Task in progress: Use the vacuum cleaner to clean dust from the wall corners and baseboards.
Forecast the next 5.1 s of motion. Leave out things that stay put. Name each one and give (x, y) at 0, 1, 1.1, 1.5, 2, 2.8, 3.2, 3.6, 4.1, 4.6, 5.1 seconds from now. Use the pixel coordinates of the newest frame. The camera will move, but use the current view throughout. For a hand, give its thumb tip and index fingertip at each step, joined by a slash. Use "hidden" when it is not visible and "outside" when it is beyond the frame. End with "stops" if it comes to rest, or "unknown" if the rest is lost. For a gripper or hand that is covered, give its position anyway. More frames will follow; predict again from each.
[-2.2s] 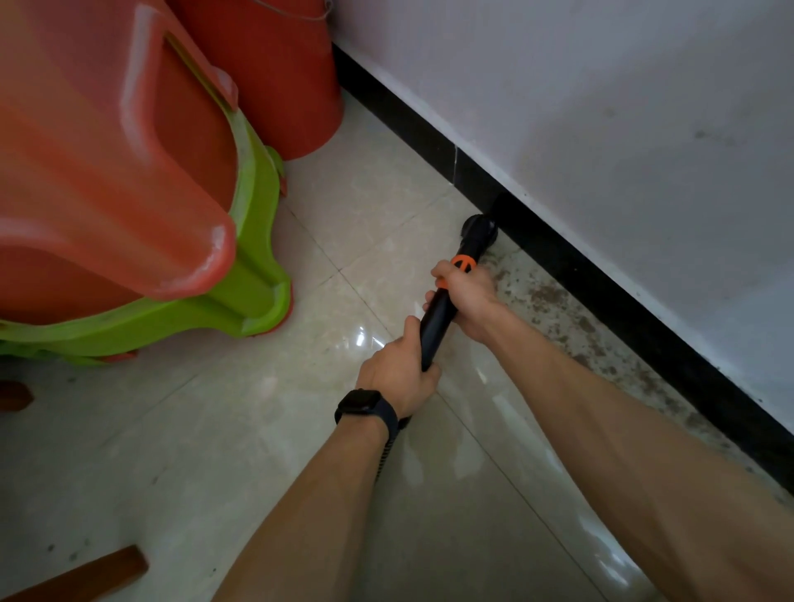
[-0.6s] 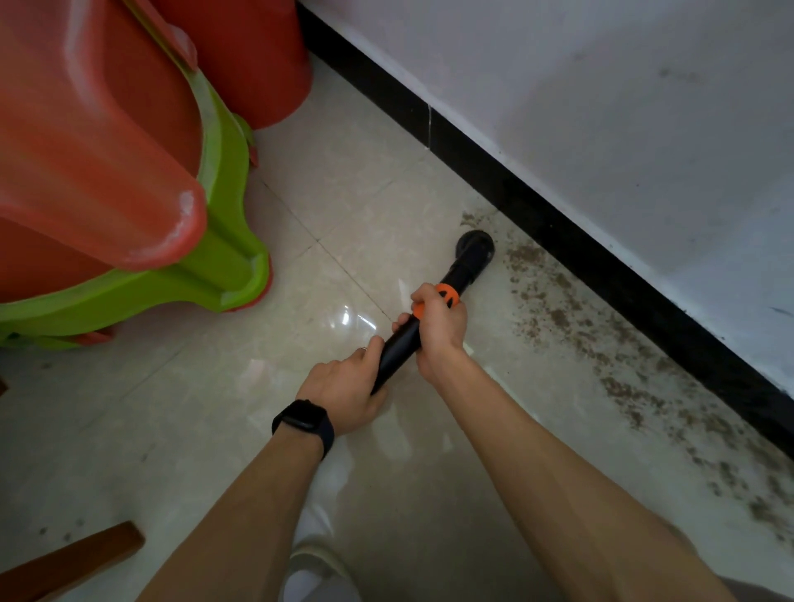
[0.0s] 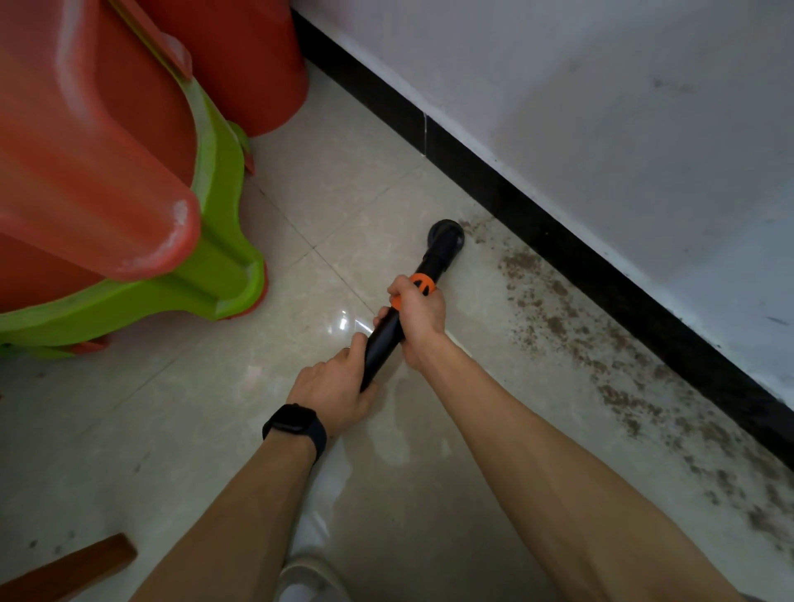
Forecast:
black and orange vacuum wand with hose: (404, 305) (447, 295) (448, 292) (440, 280) (406, 245) (411, 322) (423, 328) (447, 307) (440, 287) (417, 296) (452, 296)
left hand: (373, 376)/(363, 351) (410, 361)/(404, 332) (411, 356)/(406, 325) (407, 345)/(398, 319) (400, 315)/(385, 296) (371, 396)/(364, 370) (381, 399)/(373, 369) (406, 374)/(399, 345) (407, 356)/(398, 329) (386, 365)/(377, 338) (410, 353)/(402, 327)
right hand: (388, 292)/(400, 290) (432, 283)/(444, 282) (432, 279)/(444, 278) (422, 269)/(432, 267) (389, 234)/(398, 232) (398, 305)/(413, 308) (413, 310)/(428, 313) (435, 288)/(447, 287) (428, 270)/(440, 270) (404, 278)/(418, 279) (438, 281)/(449, 279)

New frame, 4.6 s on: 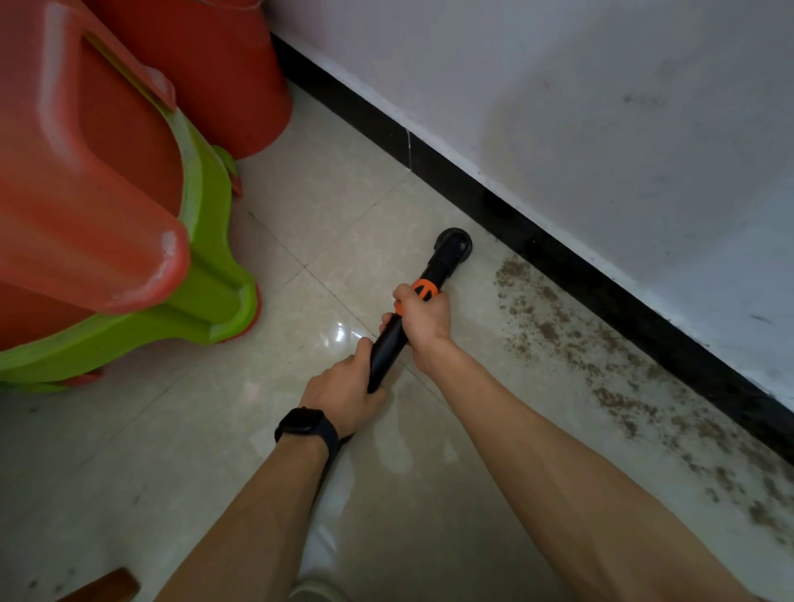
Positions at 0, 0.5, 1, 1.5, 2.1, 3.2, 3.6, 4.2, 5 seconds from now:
black and orange vacuum wand with hose: (409, 310) (444, 309) (410, 275) (448, 318) (384, 227) (355, 439) (462, 471) (535, 505) (555, 533)
left hand: (382, 381)/(372, 354) (405, 368)/(396, 343) (390, 344)/(378, 325) (416, 384)/(405, 358) (390, 293)/(371, 282) (394, 542)/(372, 527) (501, 599)/(477, 563) outside/(519, 600) outside
right hand: (396, 293)/(409, 293) (429, 295)/(440, 292) (392, 262)/(402, 260) (431, 300)/(445, 295) (364, 219)/(370, 217) (329, 437)/(338, 433) (439, 466)/(442, 464) (512, 487)/(518, 487) (534, 514)/(542, 504)

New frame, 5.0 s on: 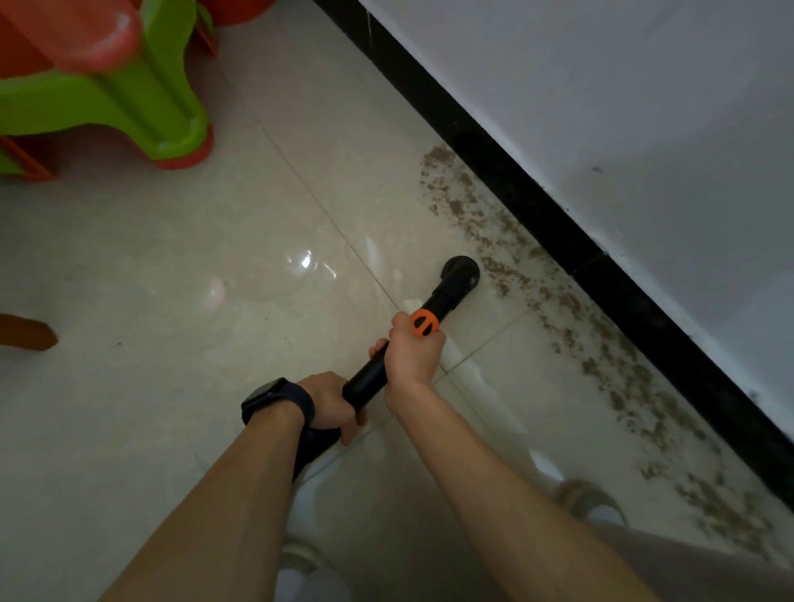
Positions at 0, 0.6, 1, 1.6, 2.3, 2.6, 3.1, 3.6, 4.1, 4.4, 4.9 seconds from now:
black and orange vacuum wand with hose: (409, 338) (385, 289) (398, 304) (396, 255) (406, 208) (415, 206) (373, 245) (403, 311) (406, 275) (403, 257) (411, 233)
left hand: (348, 438)/(360, 424) (362, 362)/(349, 341) (369, 373)/(356, 335) (377, 323)/(363, 291) (412, 274)/(400, 252) (421, 270)/(409, 247) (358, 315)/(347, 284) (350, 375)/(351, 336) (374, 344)/(370, 305) (379, 327)/(371, 289) (400, 300)/(389, 270)
right hand: (396, 321)/(408, 324) (369, 270)/(377, 269) (380, 285)/(407, 281) (370, 252)/(392, 244) (389, 201)/(416, 194) (399, 202)/(422, 189) (355, 241)/(382, 231) (378, 297)/(401, 300) (385, 267)/(403, 264) (384, 250)/(405, 244) (397, 223)/(419, 218)

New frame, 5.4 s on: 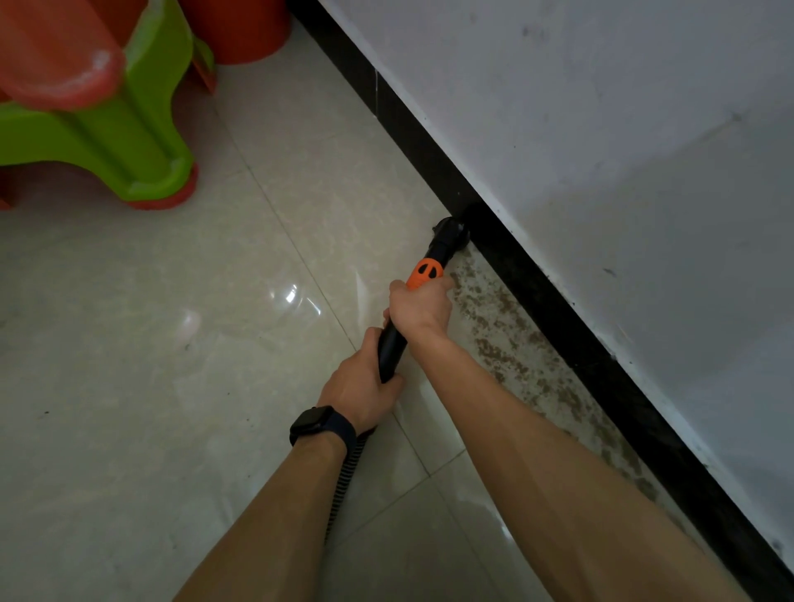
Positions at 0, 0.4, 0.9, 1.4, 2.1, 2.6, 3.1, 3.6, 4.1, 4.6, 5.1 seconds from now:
black and orange vacuum wand with hose: (413, 295) (378, 322) (382, 350) (414, 323) (399, 312) (375, 322) (395, 284) (404, 302) (352, 357) (384, 363) (424, 380)
left hand: (399, 376)/(391, 344) (352, 403)/(347, 365) (343, 431)/(341, 387) (388, 402)/(383, 366) (383, 392)/(373, 359) (357, 409)/(353, 384) (402, 368)/(396, 339) (395, 382)/(389, 360) (314, 443)/(307, 419) (342, 440)/(338, 403) (380, 480)/(372, 460)
right hand: (400, 286)/(424, 280) (361, 311)/(388, 303) (365, 337)/(392, 334) (400, 309)/(424, 306) (381, 297)/(408, 293) (361, 303)/(391, 304) (378, 275)/(409, 266) (387, 298)/(413, 291) (333, 348)/(364, 339) (364, 351)/(391, 344) (406, 370)/(419, 358)

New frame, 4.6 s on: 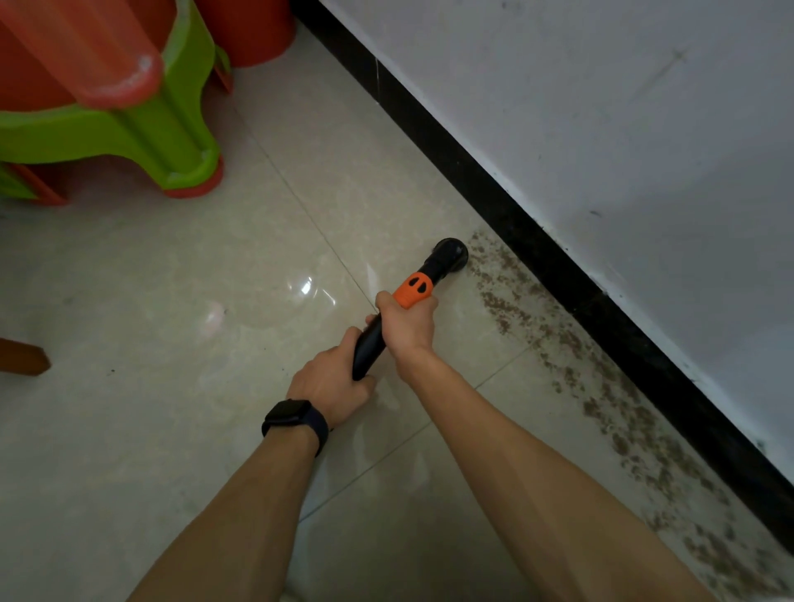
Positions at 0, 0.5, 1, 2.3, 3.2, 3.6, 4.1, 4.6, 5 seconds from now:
black and orange vacuum wand with hose: (399, 308) (435, 320) (455, 309) (387, 347) (441, 331) (462, 317) (456, 296) (419, 326) (449, 315)
left hand: (368, 375)/(362, 344) (402, 405)/(394, 391) (420, 386)/(410, 377) (334, 420)/(327, 410) (389, 399)/(388, 384) (406, 382)/(402, 365) (411, 365)/(407, 353) (367, 400)/(368, 391) (397, 381)/(396, 371)
right hand: (382, 298)/(405, 294) (420, 313)/(431, 303) (438, 305)/(450, 302) (370, 339)/(384, 337) (423, 321)/(430, 320) (440, 313)/(445, 313) (434, 293)/(442, 292) (401, 315)/(417, 315) (430, 304)/(432, 305)

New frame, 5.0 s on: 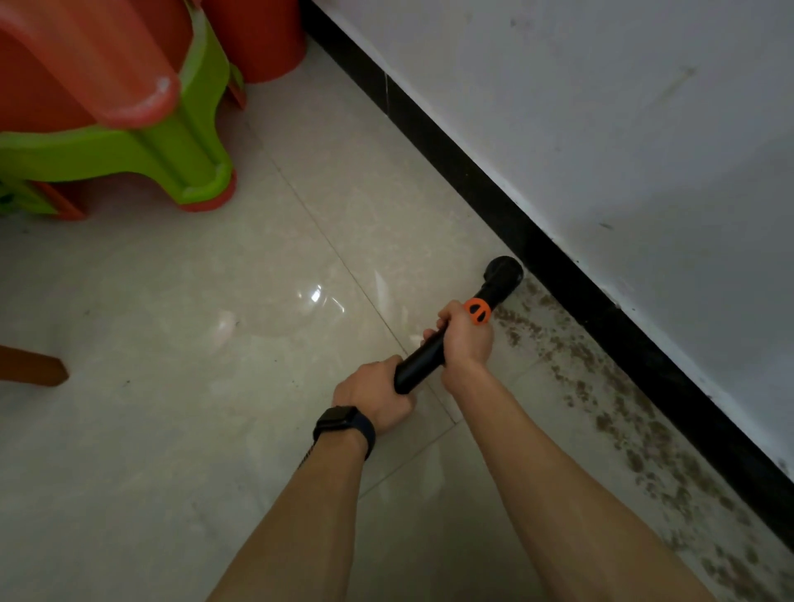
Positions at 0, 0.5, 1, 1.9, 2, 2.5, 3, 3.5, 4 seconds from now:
black and orange vacuum wand with hose: (459, 328) (427, 273) (439, 288) (442, 375) (450, 369) (429, 350) (458, 349) (484, 339) (438, 295)
left hand: (406, 394)/(406, 384) (408, 336)/(396, 313) (405, 352)/(398, 326) (380, 430)/(381, 400) (388, 426)/(388, 396) (375, 413)/(373, 391) (405, 410)/(405, 380) (428, 393)/(426, 361) (425, 371)/(421, 346)
right hand: (440, 316)/(442, 318) (413, 259)/(437, 263) (422, 275)/(432, 276) (421, 363)/(429, 362) (428, 357)/(436, 357) (411, 336)/(420, 336) (446, 333)/(452, 337) (463, 328)/(468, 327) (420, 275)/(446, 284)

